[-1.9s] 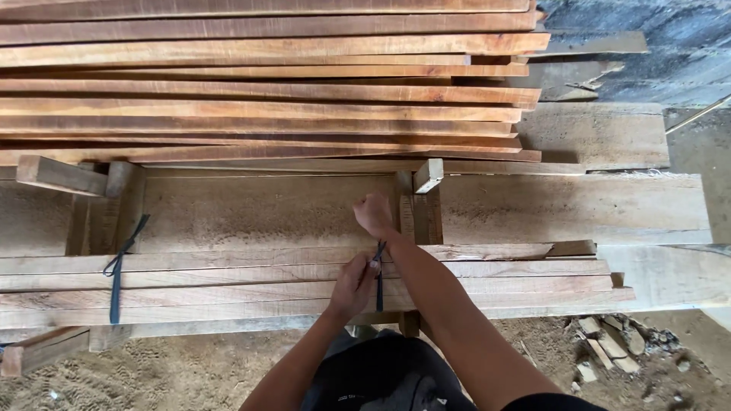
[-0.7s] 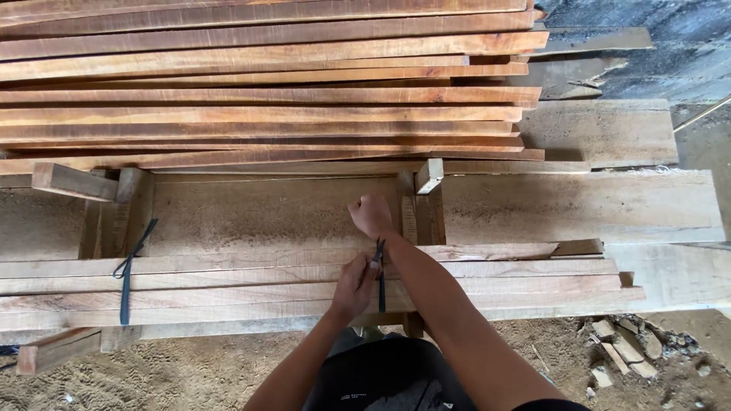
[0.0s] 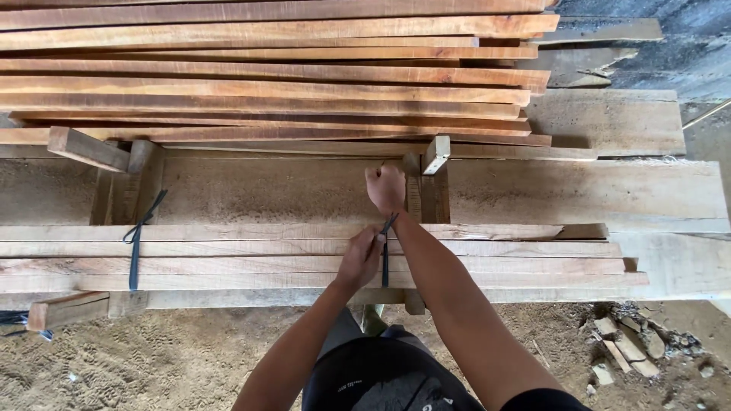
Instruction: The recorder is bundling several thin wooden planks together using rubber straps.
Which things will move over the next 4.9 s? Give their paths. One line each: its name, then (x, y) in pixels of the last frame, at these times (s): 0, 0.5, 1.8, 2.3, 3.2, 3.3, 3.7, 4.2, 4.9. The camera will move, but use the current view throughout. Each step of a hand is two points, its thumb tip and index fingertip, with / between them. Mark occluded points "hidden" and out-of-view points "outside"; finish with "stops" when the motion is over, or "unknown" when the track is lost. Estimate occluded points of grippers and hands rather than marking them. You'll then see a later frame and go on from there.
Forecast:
black rubber strap: (385, 245) (388, 242) (388, 239) (391, 230) stops
left hand: (379, 233)/(388, 239) (380, 233)/(392, 236) (381, 221)/(384, 229) (377, 193)/(377, 206) (386, 211)/(379, 226) (384, 203)/(385, 219) (398, 204)/(390, 225) (402, 220)/(397, 207) (395, 215)/(390, 214)
right hand: (374, 173)/(381, 187) (367, 176)/(378, 189) (416, 182)/(413, 193) (401, 229)/(404, 236) (398, 233)/(399, 237) (399, 234)/(409, 240) (423, 220)/(421, 226) (413, 200)/(417, 211) (401, 213)/(407, 201)

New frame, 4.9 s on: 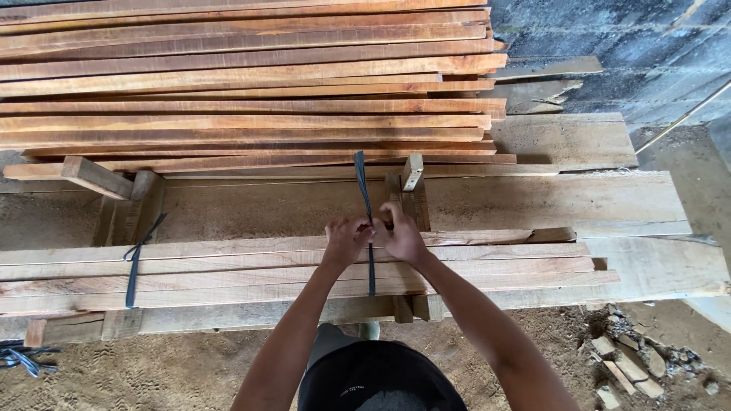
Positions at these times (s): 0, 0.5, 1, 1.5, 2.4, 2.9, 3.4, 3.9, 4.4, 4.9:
left hand: (372, 225)/(368, 226) (371, 228)/(367, 227) (374, 234)/(354, 223) (351, 230)/(339, 230) (362, 236)/(362, 233) (368, 235)/(364, 235) (365, 244)/(361, 240) (377, 245)/(365, 241) (368, 239)/(365, 241) (360, 241)/(361, 245)
right hand: (376, 221)/(381, 210) (376, 232)/(367, 224) (376, 233)/(369, 229) (370, 233)/(371, 232) (370, 234)/(369, 237) (369, 229)/(368, 233) (371, 225)/(373, 221) (374, 220)/(372, 218) (373, 219)/(372, 217) (362, 204)/(370, 209)

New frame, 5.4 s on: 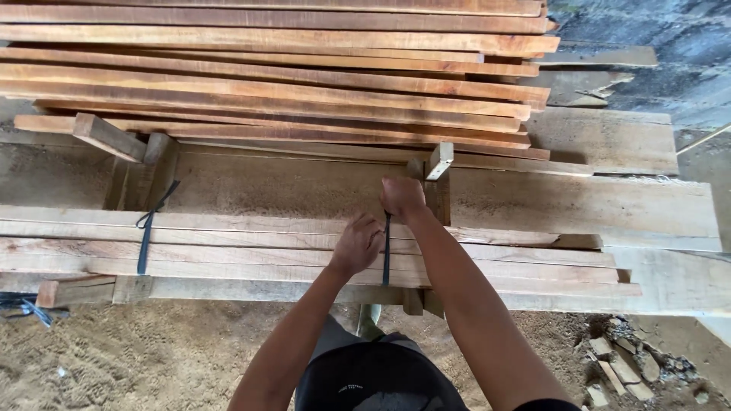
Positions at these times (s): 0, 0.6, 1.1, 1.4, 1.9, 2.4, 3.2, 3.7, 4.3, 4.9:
bundle of pale wooden planks: (268, 249) (284, 241) (279, 248) (280, 249) (280, 243) (279, 238) (282, 210) stops
black rubber strap: (387, 242) (420, 202) (397, 219) (392, 239) (393, 236) (395, 220) stops
left hand: (381, 232)/(382, 238) (356, 235)/(356, 219) (254, 247)/(249, 216) (207, 264)/(188, 225) (192, 273)/(190, 225) (187, 273)/(198, 214) (192, 224)/(183, 176) (274, 228)/(272, 184) (243, 224)/(229, 191) (243, 226)/(227, 191)
right hand: (386, 192)/(392, 195) (366, 208)/(374, 216) (365, 255)/(383, 227) (372, 262)/(393, 231) (390, 290)/(388, 236) (394, 284)/(387, 223) (382, 232)/(392, 185) (301, 234)/(299, 188) (323, 229)/(338, 203) (322, 228)/(334, 200)

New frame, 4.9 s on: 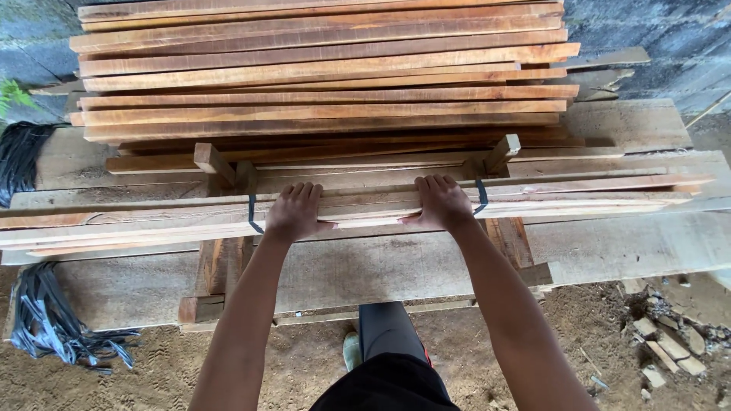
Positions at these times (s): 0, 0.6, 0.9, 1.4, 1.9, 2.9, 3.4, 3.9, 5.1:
bundle of pale wooden planks: (363, 208) (362, 206) (362, 208) (362, 207) (363, 207) (354, 212) (372, 210) (387, 213) (390, 210)
left hand: (330, 227)/(317, 193) (330, 226)/(315, 193) (330, 227)/(316, 194) (328, 228)/(317, 193) (327, 229)/(316, 193) (400, 224)/(399, 186) (421, 224)/(416, 188) (483, 222)/(467, 190) (507, 214)/(497, 186)
right hand: (407, 217)/(420, 187) (402, 216)/(420, 185) (405, 218)/(419, 186) (406, 218)/(419, 185) (405, 218)/(418, 184) (415, 223)/(415, 188) (552, 213)/(550, 178) (579, 210)/(602, 178) (592, 207)/(615, 180)

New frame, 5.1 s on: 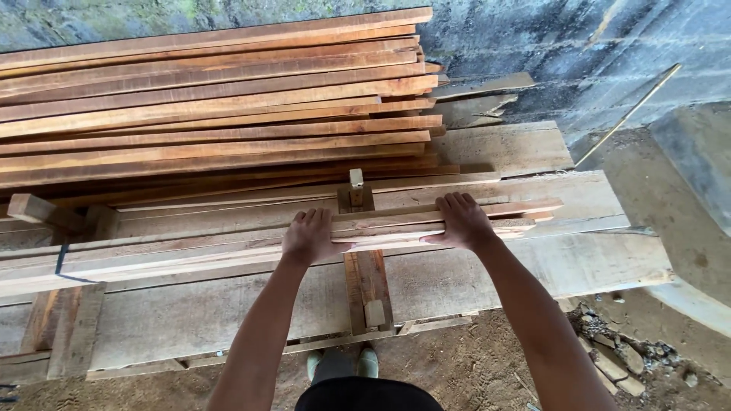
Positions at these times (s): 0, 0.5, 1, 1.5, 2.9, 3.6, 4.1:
bundle of pale wooden planks: (188, 252) (185, 255) (205, 254) (219, 253) (223, 252) (206, 260) (187, 264)
left hand: (346, 245)/(328, 218) (351, 247)/(329, 219) (362, 250)/(343, 218) (432, 232)/(431, 207) (445, 229)/(431, 209) (355, 252)/(342, 218) (323, 260)/(312, 221)
right hand: (423, 234)/(440, 206) (425, 237)/(438, 206) (436, 241)/(439, 203) (506, 235)/(494, 196) (465, 241)/(469, 201) (464, 238)/(474, 203) (344, 259)/(341, 223)

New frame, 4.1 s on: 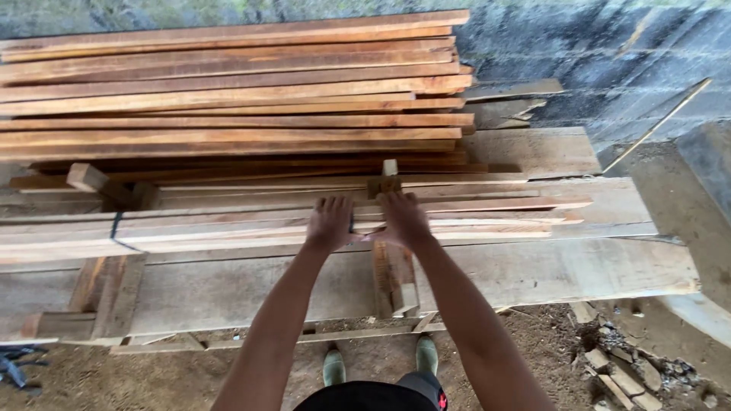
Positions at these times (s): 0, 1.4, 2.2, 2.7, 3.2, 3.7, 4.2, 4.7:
bundle of pale wooden planks: (234, 228) (237, 220) (236, 224) (234, 224) (230, 223) (227, 229) (203, 233) (139, 244)
black rubber strap: (351, 223) (347, 215) (320, 219) (310, 216) (309, 214) (299, 226) (251, 232) (167, 245)
left hand: (356, 239)/(350, 200) (305, 236)/(295, 200) (117, 250)/(100, 210) (125, 242)/(102, 215) (110, 250)/(93, 213) (118, 248)/(99, 212) (27, 251)/(11, 209) outside
right hand: (378, 237)/(378, 202) (350, 237)/(362, 196) (229, 243)/(232, 199) (236, 243)/(240, 210) (233, 240)/(235, 207) (197, 249)/(207, 206) (80, 256)/(80, 207) (72, 260)/(71, 221)

